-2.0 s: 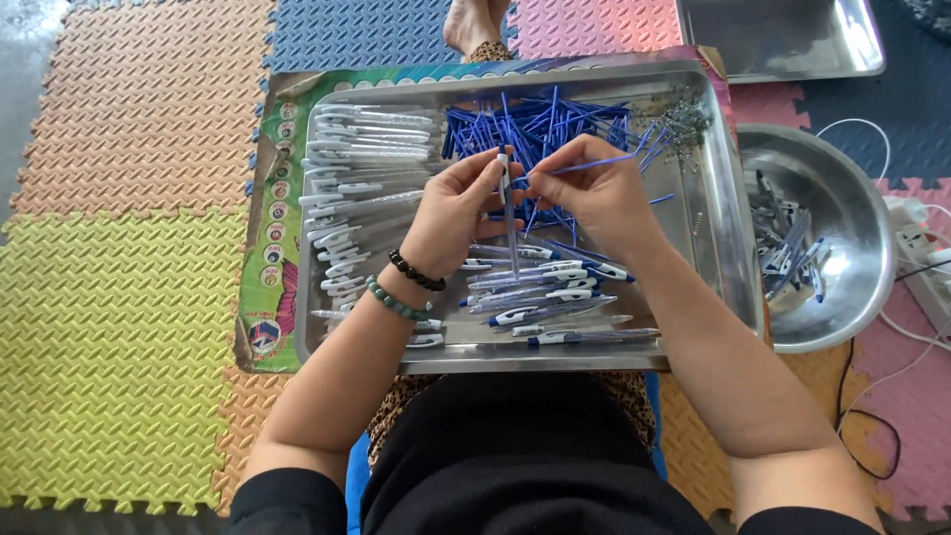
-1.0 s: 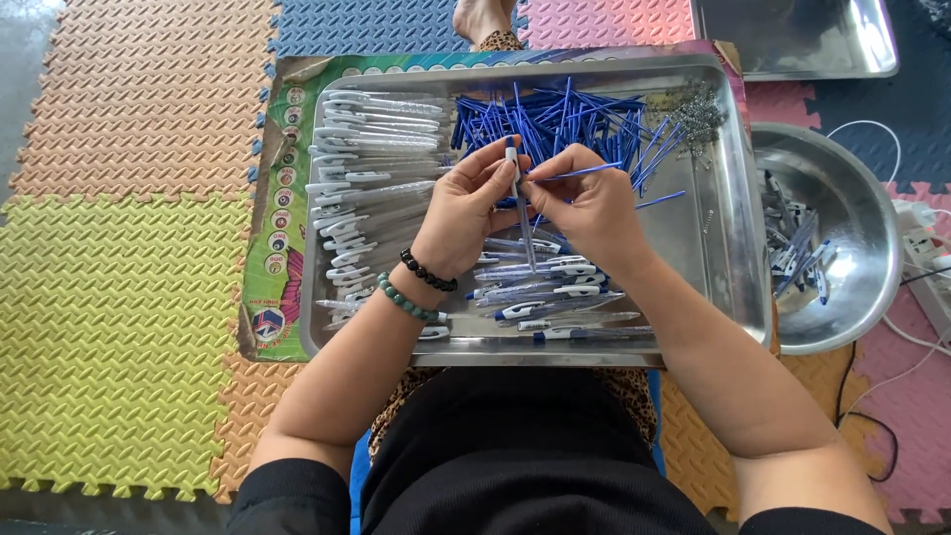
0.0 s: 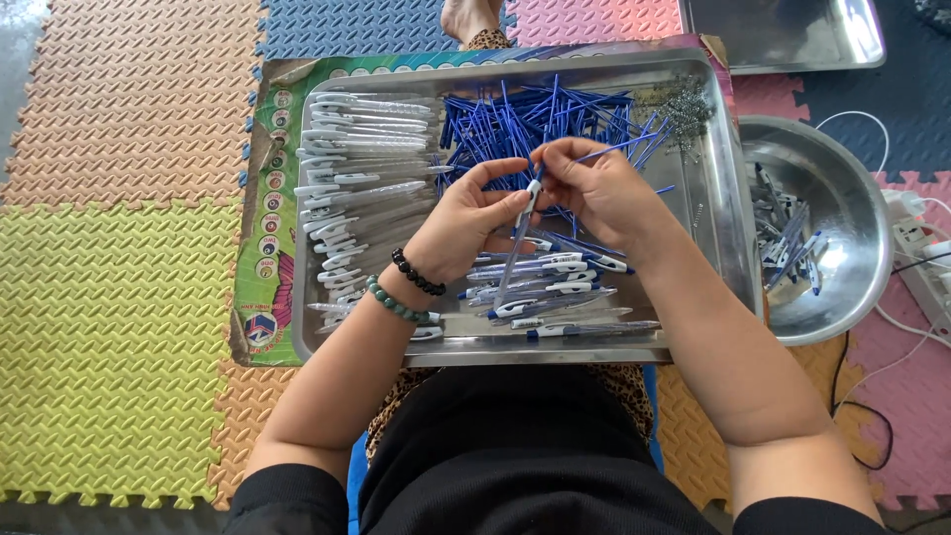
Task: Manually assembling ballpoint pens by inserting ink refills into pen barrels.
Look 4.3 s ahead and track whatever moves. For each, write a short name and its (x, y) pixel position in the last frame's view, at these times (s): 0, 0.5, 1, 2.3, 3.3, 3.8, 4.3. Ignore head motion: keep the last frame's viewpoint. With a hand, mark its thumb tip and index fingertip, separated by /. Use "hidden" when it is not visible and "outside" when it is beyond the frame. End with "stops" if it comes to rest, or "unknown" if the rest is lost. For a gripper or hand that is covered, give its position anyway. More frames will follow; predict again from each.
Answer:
clear pen with white clip: (519, 235) (506, 239) (505, 235) (475, 225) (481, 239) (425, 280) hidden
blue ink refill: hidden hidden hidden (540, 160) (755, 64) hidden hidden
left hand: (524, 194)/(521, 163) (514, 185)/(523, 164) (515, 186)/(525, 168) (504, 189)/(515, 183) (502, 180)/(524, 162) (458, 252)/(461, 243) (415, 293)/(415, 287)
right hand: (544, 150)/(535, 159) (550, 155)/(561, 147) (544, 157)/(517, 164) (541, 164)/(544, 150) (728, 82)/(730, 76) (691, 151)/(682, 152) (644, 177)/(658, 168)

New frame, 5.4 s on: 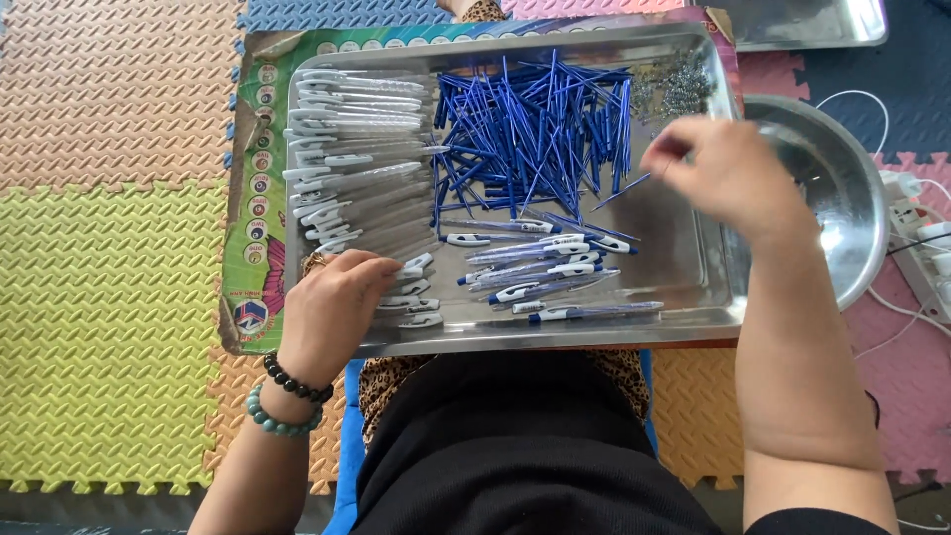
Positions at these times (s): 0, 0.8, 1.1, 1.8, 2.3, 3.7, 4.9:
clear pen with white clip: (588, 233) (582, 204) (581, 175) (519, 170) (505, 170) (516, 188) (521, 220)
blue ink refill: hidden (657, 176) (673, 115) (622, 50) (573, 120) (590, 125) (581, 116)
left hand: (384, 280)/(396, 268) (414, 296)/(413, 266) (425, 291)/(424, 259) (526, 179)/(526, 112) (509, 173)/(493, 113) (521, 187)/(511, 131) (526, 204)/(528, 147)
right hand: (654, 166)/(651, 160) (638, 199)/(631, 189) (628, 146)/(623, 132) (617, 55)/(578, 108) (513, 150)/(525, 139) (532, 119)/(531, 127) (539, 120)/(560, 96)

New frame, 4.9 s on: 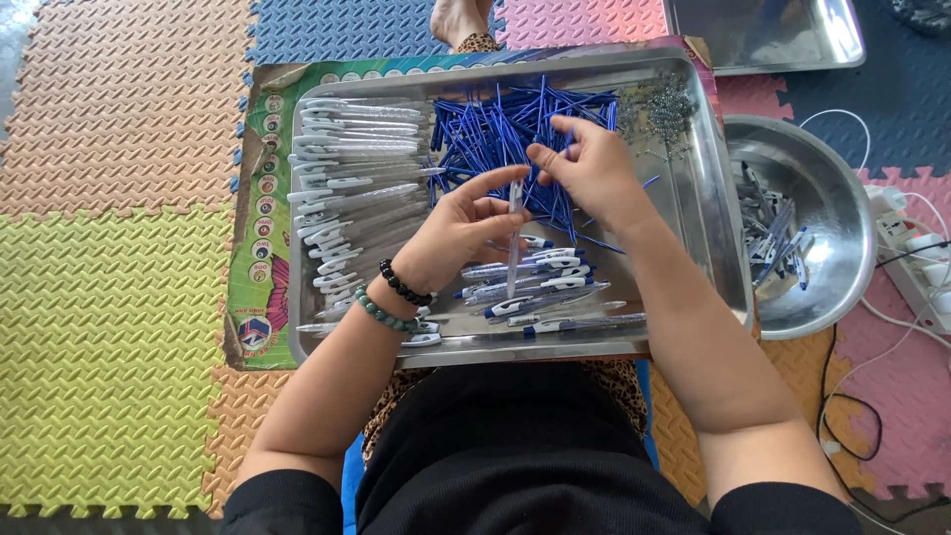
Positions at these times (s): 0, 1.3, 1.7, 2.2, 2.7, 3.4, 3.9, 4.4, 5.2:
clear pen with white clip: (514, 238) (465, 203) (468, 207) (478, 223) (379, 295) hidden hidden hidden hidden
clear pen with white clip: (506, 242) (506, 242) (506, 242) (506, 242) (506, 242) (513, 242) (499, 206) (491, 206) (490, 203)
blue ink refill: hidden hidden (538, 148) (721, 73) (734, 58) (657, 82) (591, 130) (546, 167) (538, 185)
left hand: (518, 222)/(519, 170) (474, 175)/(491, 167) (473, 176)/(489, 166) (487, 190)/(504, 149) (390, 306)/(397, 295) (497, 247)/(504, 243) (500, 189)/(496, 148) (500, 199)/(481, 146) (498, 193)/(476, 146)
right hand: (529, 145)/(550, 123) (529, 147)/(507, 154) (539, 135)/(517, 142) (690, 75)/(694, 80) (717, 54)/(702, 70) (605, 103)/(611, 96) (532, 147)/(547, 138) (500, 184)/(509, 174) (491, 186)/(502, 182)

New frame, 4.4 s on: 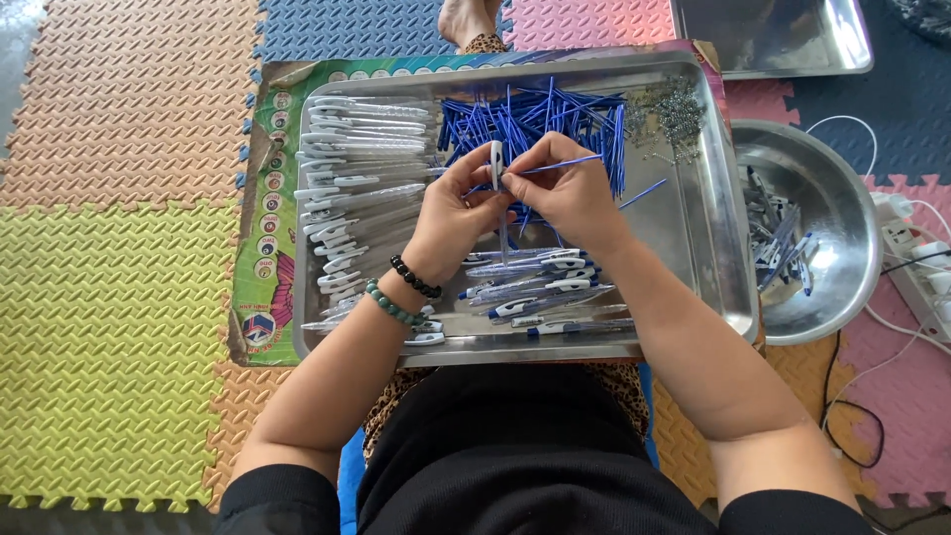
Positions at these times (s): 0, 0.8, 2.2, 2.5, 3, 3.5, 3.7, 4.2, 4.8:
clear pen with white clip: (501, 204) (499, 200) (511, 230) (514, 241) (483, 212) (491, 218) (472, 206) (387, 272) hidden
blue ink refill: (554, 166) (547, 184) hidden hidden hidden hidden hidden hidden hidden
blue ink refill: hidden hidden hidden hidden (541, 163) (723, 74) (736, 71) (713, 65) (692, 67)
left hand: (508, 197)/(489, 144) (506, 192)/(484, 144) (514, 218)/(512, 154) (516, 216)/(525, 174) (491, 189)/(508, 179) (493, 188)/(507, 157) (467, 216)/(479, 187) (398, 276)/(400, 249) (544, 321)/(542, 325)
right hand: (508, 182)/(517, 173) (499, 184)/(511, 180) (527, 156)/(563, 102) (528, 148)/(517, 172) (561, 133)/(546, 152) (694, 93)/(699, 95) (715, 88)/(722, 88) (700, 80)/(700, 90) (674, 77)/(672, 86)

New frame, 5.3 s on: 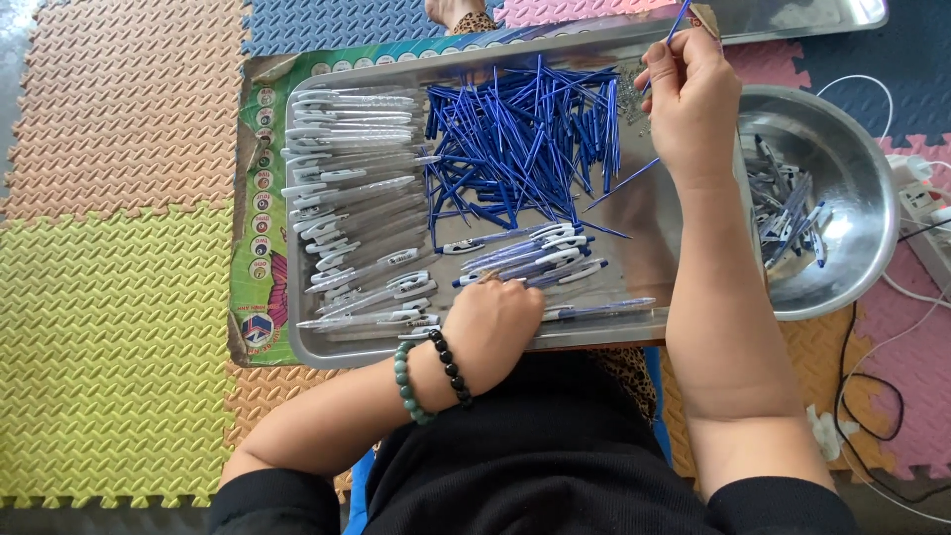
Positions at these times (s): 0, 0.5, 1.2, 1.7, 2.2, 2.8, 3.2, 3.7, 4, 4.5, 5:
clear pen barrel with white clip: (557, 299) (547, 217) (489, 181) (486, 181) (369, 236) (355, 273) hidden hidden hidden hidden hidden
clear pen with white clip and blue button: (594, 309) (594, 309) (594, 309) (594, 309) (594, 309) (594, 309) (594, 309) (586, 317) (529, 248) (472, 207) (478, 208)
blue ink refill: (672, 33) (645, 39) (543, 134) (566, 120) (603, 99) (607, 97) (611, 97) (607, 93) (606, 106) (549, 147) (537, 171)
left hand: (520, 314)/(518, 315) (514, 222)/(523, 210) (474, 159)/(480, 131) (479, 176)/(476, 126) (362, 244)/(342, 191) (347, 278)/(364, 247) (466, 302)/(472, 294) (526, 311)/(529, 303) (523, 236)/(516, 221) (454, 154)/(474, 143) (457, 156)/(477, 145)
right hand: (652, 47)/(653, 63) (612, 64)/(618, 54) (488, 163)/(499, 150) (514, 136)/(523, 127) (539, 118)/(551, 106) (546, 115)/(556, 104) (548, 115)/(558, 103) (545, 112)/(559, 98) (543, 123)/(559, 109) (494, 170)/(511, 158) (487, 193)/(497, 183)

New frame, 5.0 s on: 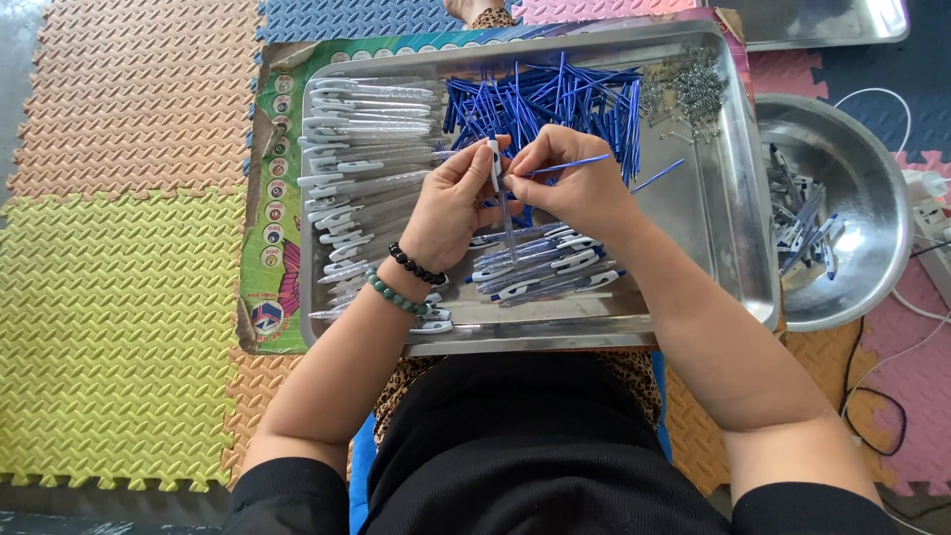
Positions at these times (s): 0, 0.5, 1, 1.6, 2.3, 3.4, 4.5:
clear pen with white clip and blue button: (504, 201) (504, 200) (508, 205) (518, 232) (513, 238) (502, 233) (473, 224)
blue ink refill: (563, 166) (555, 173) (597, 142) (603, 116) (634, 93) hidden hidden
left hand: (482, 148)/(502, 138) (483, 151)/(500, 138) (495, 158)/(513, 146) (516, 185)/(532, 174) (513, 188)/(530, 169) (501, 177)/(516, 169) (471, 165)/(481, 137)
right hand: (510, 187)/(522, 176) (507, 191)/(517, 181) (545, 150)/(549, 133) (544, 120)/(537, 129) (573, 106)/(584, 110) (553, 129)/(570, 116) (580, 117)/(573, 103)

